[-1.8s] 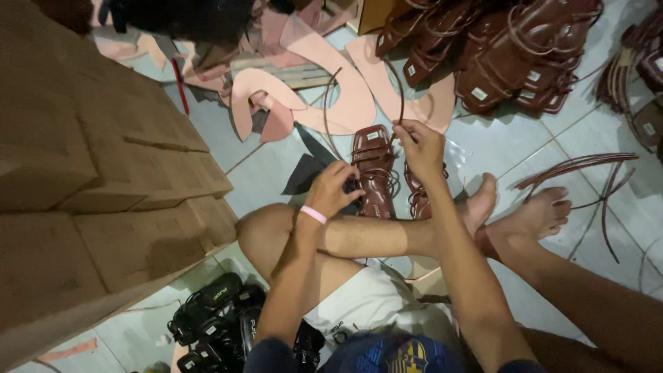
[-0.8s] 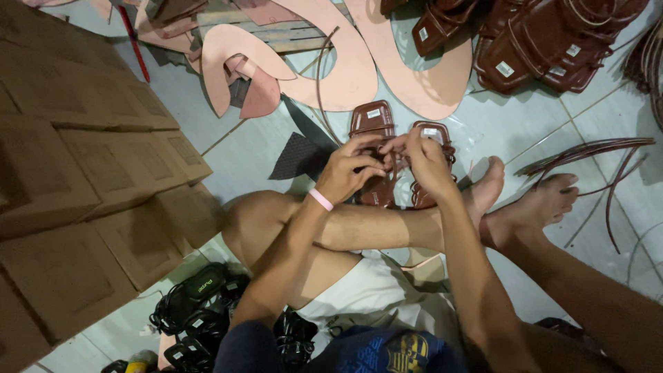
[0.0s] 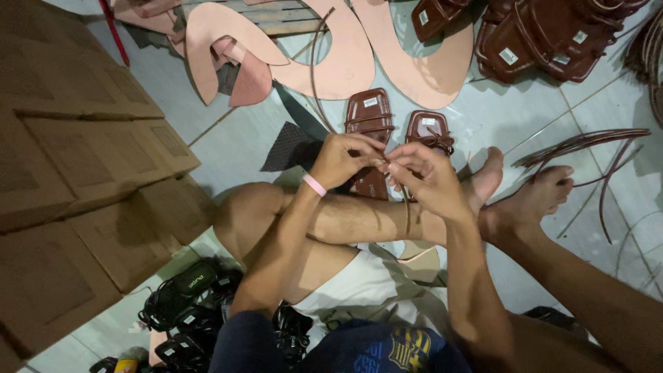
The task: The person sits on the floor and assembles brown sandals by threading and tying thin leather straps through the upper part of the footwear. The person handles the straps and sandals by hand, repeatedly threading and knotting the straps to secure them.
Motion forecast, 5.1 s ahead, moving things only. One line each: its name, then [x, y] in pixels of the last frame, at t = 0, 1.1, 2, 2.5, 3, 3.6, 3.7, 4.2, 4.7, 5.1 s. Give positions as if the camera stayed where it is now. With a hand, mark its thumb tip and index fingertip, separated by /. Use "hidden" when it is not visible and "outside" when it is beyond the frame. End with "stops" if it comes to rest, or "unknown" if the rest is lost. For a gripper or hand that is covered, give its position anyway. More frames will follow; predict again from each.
thin brown leather strap: [395, 176] [402, 167] [384, 161] [373, 166] [373, 166] [372, 164] [372, 162] [370, 165] [372, 161] [361, 155]
left hand: [378, 160]/[378, 155] [373, 154]/[370, 151] [370, 150]/[363, 148] stops
right hand: [392, 168]/[390, 157] [404, 169]/[403, 154] [408, 221]/[405, 211] [357, 173]/[355, 172] [353, 172]/[351, 170] [355, 168]/[356, 170] [355, 167]/[354, 168] [362, 174]/[365, 182] [377, 179]/[379, 173] [355, 168]/[350, 163]

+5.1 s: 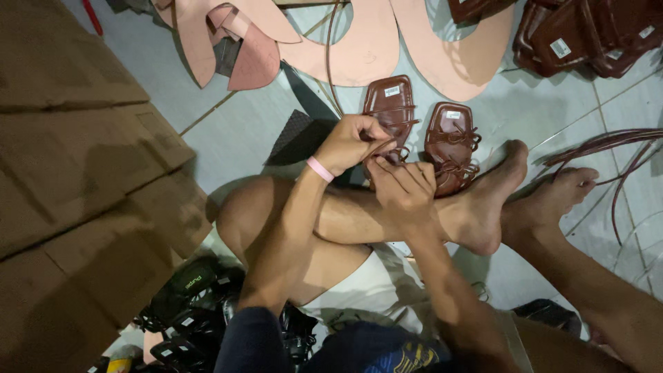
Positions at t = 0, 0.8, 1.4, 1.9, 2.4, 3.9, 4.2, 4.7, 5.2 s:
thin brown leather strap: [382, 148] [383, 149] [390, 151] [396, 170] [391, 155] [387, 152] [391, 159] [394, 165] [398, 168]
left hand: [391, 141]/[384, 143] [388, 146]/[389, 141] [388, 143]/[384, 144] [382, 153]/[386, 149] [384, 153]/[387, 149] [383, 139]/[383, 143] [382, 140]/[383, 141] [381, 141]/[380, 144] [388, 149]/[387, 131]
right hand: [376, 165]/[372, 160] [394, 163]/[406, 148] [416, 163]/[417, 166] [428, 213]/[428, 214] [408, 155]/[400, 137] [395, 150]/[400, 140] [404, 169]/[411, 164] [408, 195]/[416, 193] [407, 194]/[412, 189]

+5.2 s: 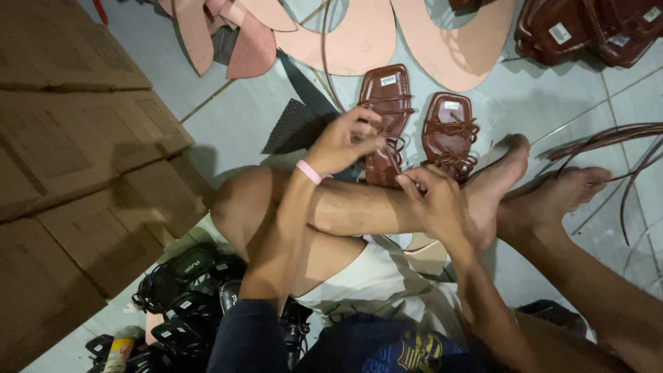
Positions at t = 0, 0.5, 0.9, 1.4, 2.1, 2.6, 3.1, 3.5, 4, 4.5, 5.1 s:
left hand: [381, 134]/[380, 117] [385, 144]/[393, 117] [387, 140]/[392, 129] [388, 144]/[388, 125] [386, 150]/[390, 134] [385, 149]/[391, 139] [388, 147]/[391, 133] [382, 136]/[391, 120] [382, 142]/[385, 97] [379, 156]/[379, 113] [382, 151]/[385, 129]
right hand: [399, 179]/[405, 175] [400, 177]/[405, 173] [404, 187]/[410, 184] [438, 183]/[433, 168] [411, 156]/[405, 149] [409, 167]/[402, 159] [401, 163]/[398, 154] [396, 166]/[392, 152] [404, 163]/[396, 154] [408, 162]/[400, 153] [415, 159]/[400, 157]

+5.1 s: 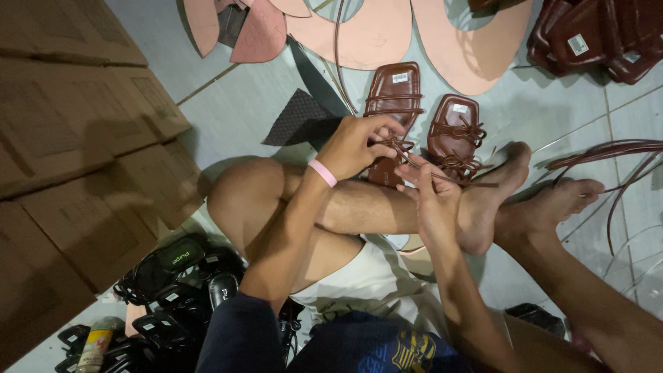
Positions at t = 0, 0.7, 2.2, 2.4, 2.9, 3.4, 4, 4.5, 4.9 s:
thin brown leather strap: [409, 161] [406, 162] [403, 161] [403, 160] [411, 155] [407, 150] [406, 148] [406, 149] [405, 143]
left hand: [395, 153]/[401, 132] [396, 149]/[403, 137] [390, 140]/[401, 135] [392, 141]/[401, 131] [393, 146]/[399, 127] [396, 145]/[402, 130] [393, 144]/[409, 119] [396, 149]/[416, 115] [400, 149]/[409, 106]
right hand: [426, 165]/[410, 161] [417, 169]/[404, 170] [409, 170]/[403, 157] [421, 169]/[411, 160] [464, 138]/[480, 112] [419, 149]/[419, 137] [412, 147]/[416, 138] [413, 145]/[414, 141] [415, 138]/[413, 131]

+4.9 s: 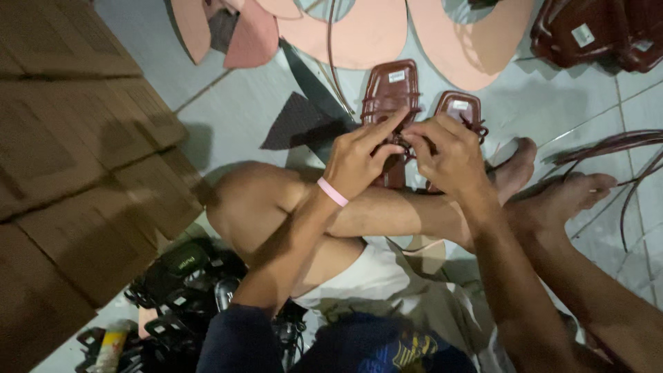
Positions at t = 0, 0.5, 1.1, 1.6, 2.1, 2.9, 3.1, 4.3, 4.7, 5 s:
left hand: [398, 149]/[404, 107] [393, 150]/[396, 132] [393, 148]/[400, 134] [395, 150]/[404, 135] [394, 147]/[404, 128] [394, 146]/[392, 135] [396, 148]/[394, 136] [397, 150]/[398, 136] [391, 141]/[389, 134] [393, 141]/[392, 137]
right hand: [413, 138]/[410, 131] [412, 151]/[415, 143] [421, 150]/[425, 144] [421, 150]/[422, 145] [412, 150]/[407, 143] [408, 146]/[410, 139] stops

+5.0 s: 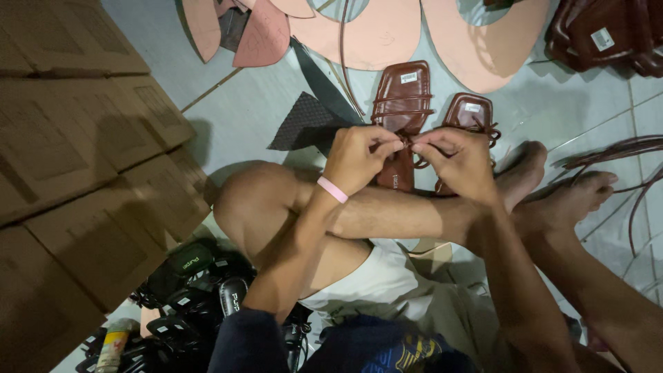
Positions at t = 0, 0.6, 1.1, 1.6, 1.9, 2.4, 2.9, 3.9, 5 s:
thin brown leather strap: [407, 142] [406, 145] [395, 144] [395, 152] [405, 154] [407, 158] [406, 158] [407, 146] [405, 144]
left hand: [397, 142]/[396, 137] [398, 143]/[400, 139] [378, 136]/[380, 133] [370, 176]/[383, 164] [394, 173]/[404, 164] [398, 168]/[403, 160] [391, 163]/[395, 158] [387, 155]/[394, 148] [399, 158]/[413, 126]
right hand: [416, 146]/[417, 140] [399, 156]/[409, 126] [403, 157]/[407, 133] [411, 164]/[413, 133] [410, 162]/[410, 136] [411, 161]/[411, 143] [411, 159]/[411, 144] [406, 161]/[409, 135] [416, 149]/[420, 121]

